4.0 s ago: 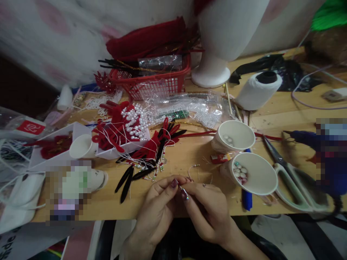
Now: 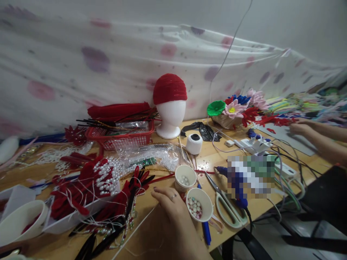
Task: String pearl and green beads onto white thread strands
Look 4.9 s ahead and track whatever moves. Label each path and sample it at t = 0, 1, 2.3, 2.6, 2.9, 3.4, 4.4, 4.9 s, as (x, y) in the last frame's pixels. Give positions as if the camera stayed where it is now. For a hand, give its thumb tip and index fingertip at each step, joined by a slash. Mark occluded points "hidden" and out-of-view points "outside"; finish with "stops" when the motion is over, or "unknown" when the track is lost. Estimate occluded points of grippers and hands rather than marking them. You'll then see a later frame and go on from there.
white thread strand with beads: (145, 218) (150, 246) (154, 241) (155, 242) (156, 243) (155, 244) (156, 246) (158, 246)
right hand: (160, 205)/(148, 198) outside (164, 242)/(158, 248) (163, 242)/(158, 249) (163, 242)/(158, 248) (163, 243)/(158, 250) (164, 250)/(161, 258) (163, 250)/(161, 259)

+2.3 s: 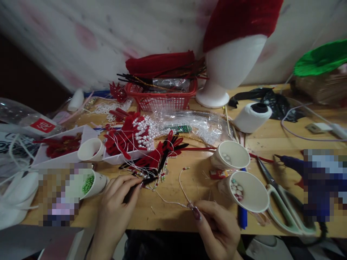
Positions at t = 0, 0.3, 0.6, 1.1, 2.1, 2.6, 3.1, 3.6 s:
left hand: (138, 183)/(142, 181) (132, 183)/(137, 180) (125, 182)/(132, 180) (126, 189)/(147, 180) (71, 185)/(74, 178) (86, 182)/(93, 180) unknown
right hand: (198, 209)/(192, 212) (196, 208)/(191, 213) (195, 208)/(190, 211) (195, 208)/(190, 212) (196, 215)/(193, 220) stops

